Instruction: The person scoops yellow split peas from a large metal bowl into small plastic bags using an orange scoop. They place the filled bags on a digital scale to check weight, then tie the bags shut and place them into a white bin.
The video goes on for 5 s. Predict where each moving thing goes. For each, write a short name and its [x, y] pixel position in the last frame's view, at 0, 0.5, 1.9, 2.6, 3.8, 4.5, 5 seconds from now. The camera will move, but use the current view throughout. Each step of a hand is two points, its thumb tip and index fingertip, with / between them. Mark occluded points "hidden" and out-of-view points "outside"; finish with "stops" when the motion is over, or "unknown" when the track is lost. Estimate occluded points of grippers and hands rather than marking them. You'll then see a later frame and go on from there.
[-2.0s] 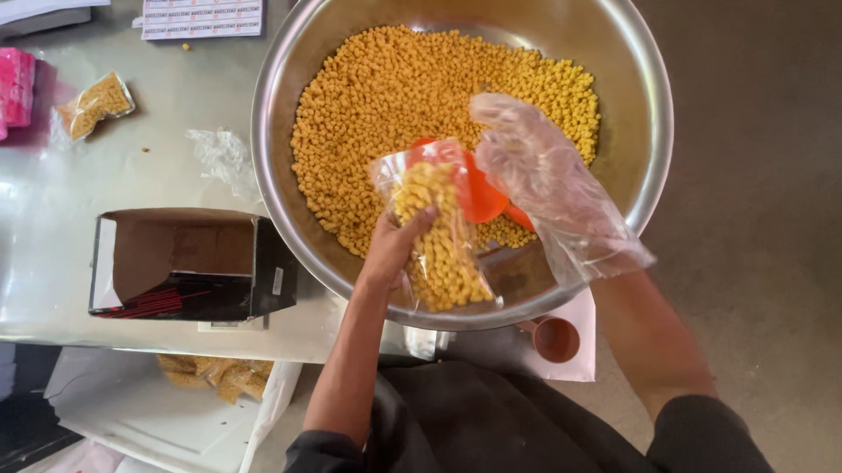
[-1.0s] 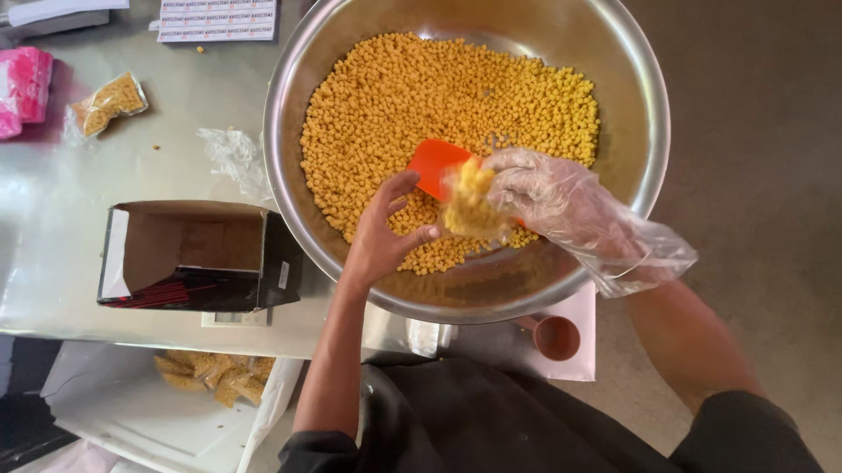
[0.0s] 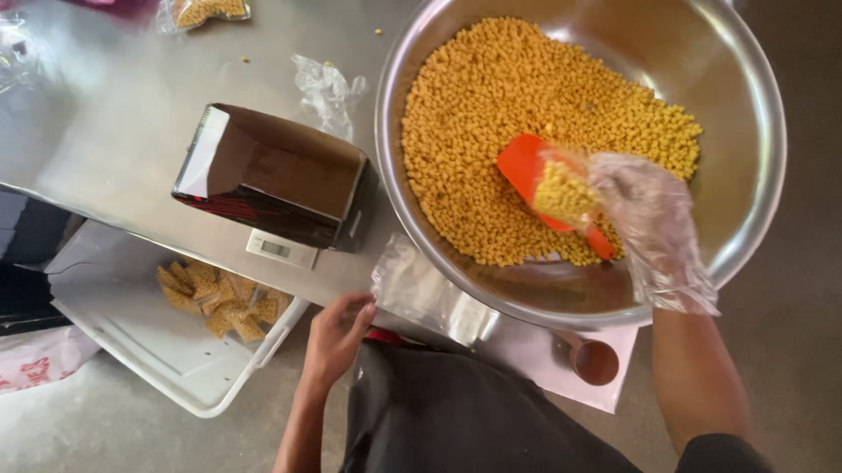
small clear plastic bag: [566, 191] [324, 121] [289, 145] [289, 145] [453, 266] [518, 270] [521, 291]
left hand: [374, 305]/[372, 293] [276, 330]/[273, 332] [123, 221]/[154, 238] [120, 222]/[139, 242] [446, 236]/[446, 225] [541, 242]/[540, 236] [535, 260]/[535, 254]
right hand: [585, 181]/[584, 172] [352, 94]/[351, 94] [359, 233]/[369, 216] [297, 137]/[311, 110] [488, 243]/[489, 231] [575, 249]/[566, 236] [580, 275]/[578, 264]

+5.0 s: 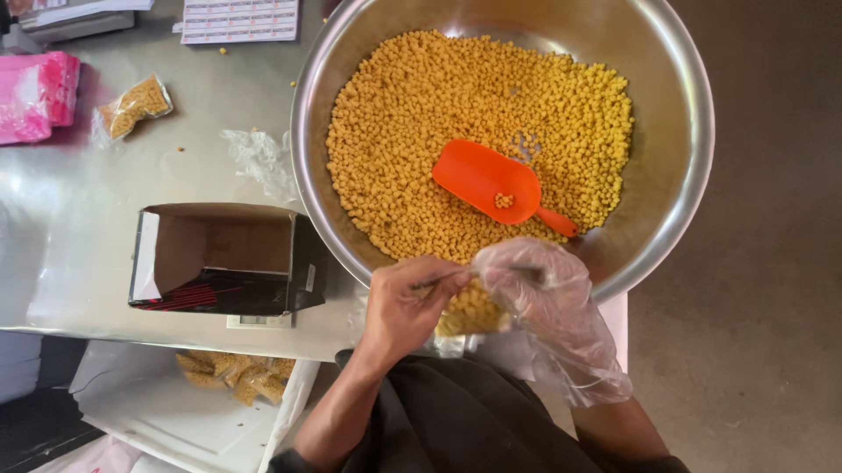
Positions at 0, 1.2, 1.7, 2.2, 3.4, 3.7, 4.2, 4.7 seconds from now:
small clear plastic bag: [471, 306] [234, 439] hidden hidden hidden hidden hidden hidden
small clear plastic bag: hidden hidden hidden hidden [452, 363] [458, 357] [456, 345] [454, 343]
left hand: [462, 279]/[462, 272] [224, 447]/[227, 443] [415, 335]/[398, 327] [442, 314]/[440, 320] [480, 392]/[456, 395] [487, 390]/[462, 389] [486, 378]/[471, 377] [486, 363]/[476, 357]
right hand: [499, 287]/[495, 277] [218, 425]/[198, 415] [403, 328]/[405, 319] [496, 324]/[496, 310] [461, 376]/[451, 373] [476, 373]/[464, 370] [468, 357]/[456, 332] [468, 353]/[474, 362]

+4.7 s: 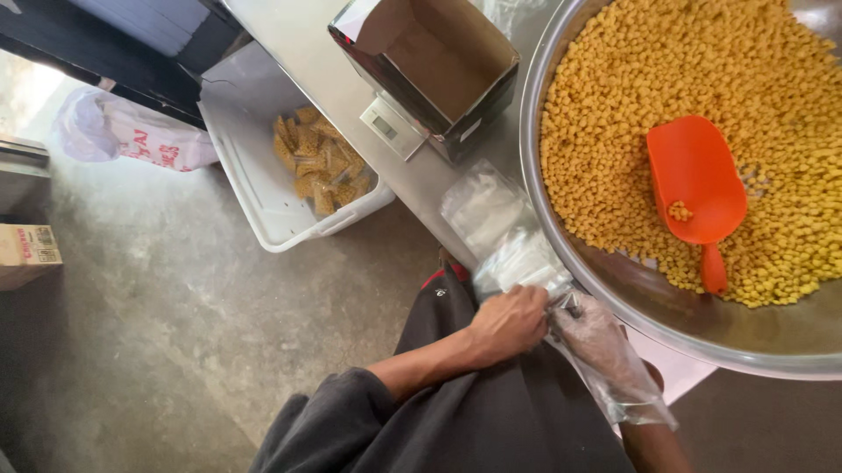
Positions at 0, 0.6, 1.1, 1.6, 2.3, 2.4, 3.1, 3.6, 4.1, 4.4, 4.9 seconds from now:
small clear plastic bag: [533, 282] [506, 281] [479, 257] [478, 267] [460, 245] [474, 229] [492, 220] [610, 159] [681, 149] [679, 161] [683, 166]
orange plastic scoop: [697, 183] [697, 183] [697, 183] [697, 183] [697, 183] [691, 179] [607, 196] [718, 214] [817, 243] [831, 258] outside
left hand: [543, 320]/[538, 308] [513, 298]/[499, 296] [510, 310]/[508, 305] [500, 331]/[510, 292] [471, 266]/[483, 206] [482, 252]/[492, 191] [502, 238]/[515, 192] [599, 189]/[625, 106] [673, 185]/[732, 121] [678, 206]/[733, 140] [679, 205]/[737, 148]
right hand: [543, 298]/[537, 309] [529, 303]/[529, 298] [495, 272]/[476, 263] [455, 233]/[439, 219] [709, 203]/[702, 209] [712, 209]/[718, 225] [660, 175]/[674, 190] [799, 233]/[799, 241] outside outside outside

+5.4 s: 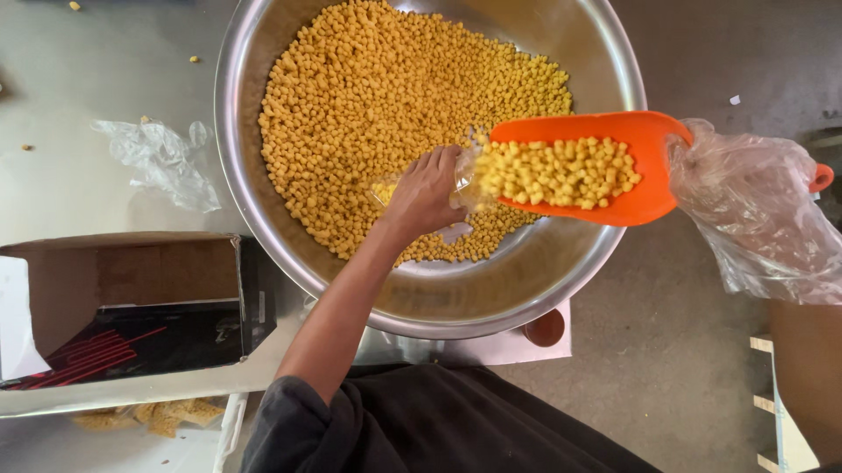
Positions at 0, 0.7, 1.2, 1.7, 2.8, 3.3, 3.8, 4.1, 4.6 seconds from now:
small clear plastic bag: [438, 187] [442, 183] [422, 177] [431, 195] [453, 215] [477, 221] [489, 232] [445, 240] [60, 336]
orange plastic scoop: [588, 167] [593, 165] [584, 156] [449, 157] stops
left hand: [469, 212]/[461, 142] [471, 207]/[455, 134] [457, 185]/[408, 120] [453, 213]/[415, 147] [457, 241]/[444, 186] [440, 242]/[412, 177] [419, 275]/[384, 228] [320, 406]/[324, 402] outside
right hand: [705, 179]/[710, 142] [702, 163]/[727, 137] [649, 168]/[663, 178] [452, 219]/[457, 177] [490, 231]/[495, 188] [504, 232]/[503, 232] [519, 231]/[517, 222] [451, 223]/[444, 214] [114, 299]/[103, 306]

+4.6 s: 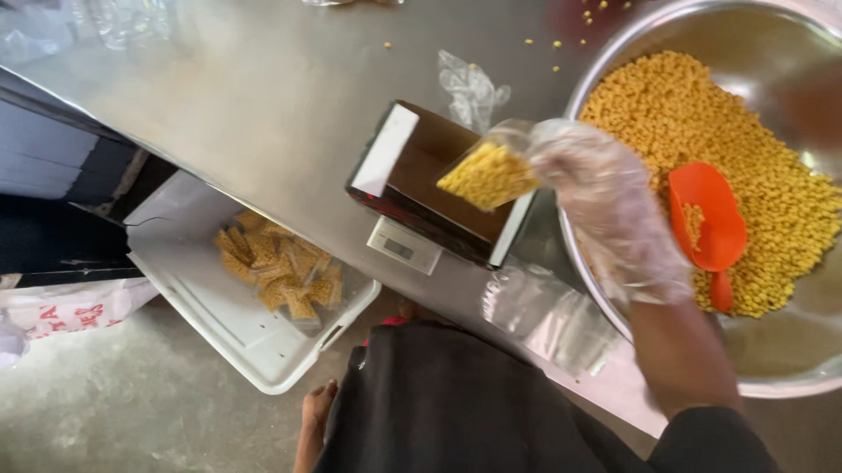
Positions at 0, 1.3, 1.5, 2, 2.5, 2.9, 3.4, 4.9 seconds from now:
small clear plastic bag: [491, 172] [449, 161] [449, 161] [449, 161] [461, 154] [546, 295] [556, 297] [488, 304]
left hand: [339, 355]/[347, 373] [340, 316]/[337, 324] [336, 324]/[336, 331] [331, 326]/[334, 330] [368, 284]/[362, 269] [538, 251]/[537, 236] [569, 268]/[561, 256] [490, 280]/[490, 266]
right hand: [537, 168]/[532, 168] [541, 196]/[541, 185] [529, 181]/[530, 170] [488, 139]/[502, 111] [486, 153]/[490, 159] [615, 265]/[645, 225] [605, 285]/[614, 267] [508, 281]/[515, 268]

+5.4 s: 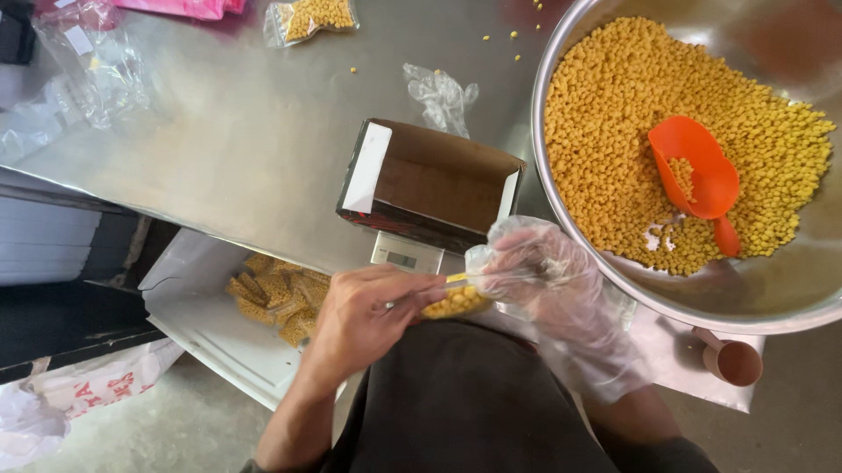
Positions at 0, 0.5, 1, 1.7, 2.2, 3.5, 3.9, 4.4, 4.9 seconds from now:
small clear plastic bag: [455, 297] [430, 312] [323, 370] hidden hidden hidden hidden hidden hidden
small clear plastic bag: hidden hidden hidden hidden hidden [616, 342] [600, 341] [602, 348] [620, 366]
left hand: [436, 293]/[439, 277] [400, 336]/[398, 311] [290, 341]/[281, 354] [597, 312]/[576, 288] [591, 313]/[583, 303] [622, 373]/[603, 379] [624, 365]/[615, 371] [632, 400]/[625, 396] [623, 382]/[640, 328]
right hand: [489, 284]/[498, 250] [445, 318]/[443, 288] [365, 323]/[354, 277] [679, 334]/[682, 313] [703, 334]/[700, 308] [640, 368]/[637, 378] [621, 349]/[609, 343] [580, 327]/[554, 319] [632, 379]/[606, 372]

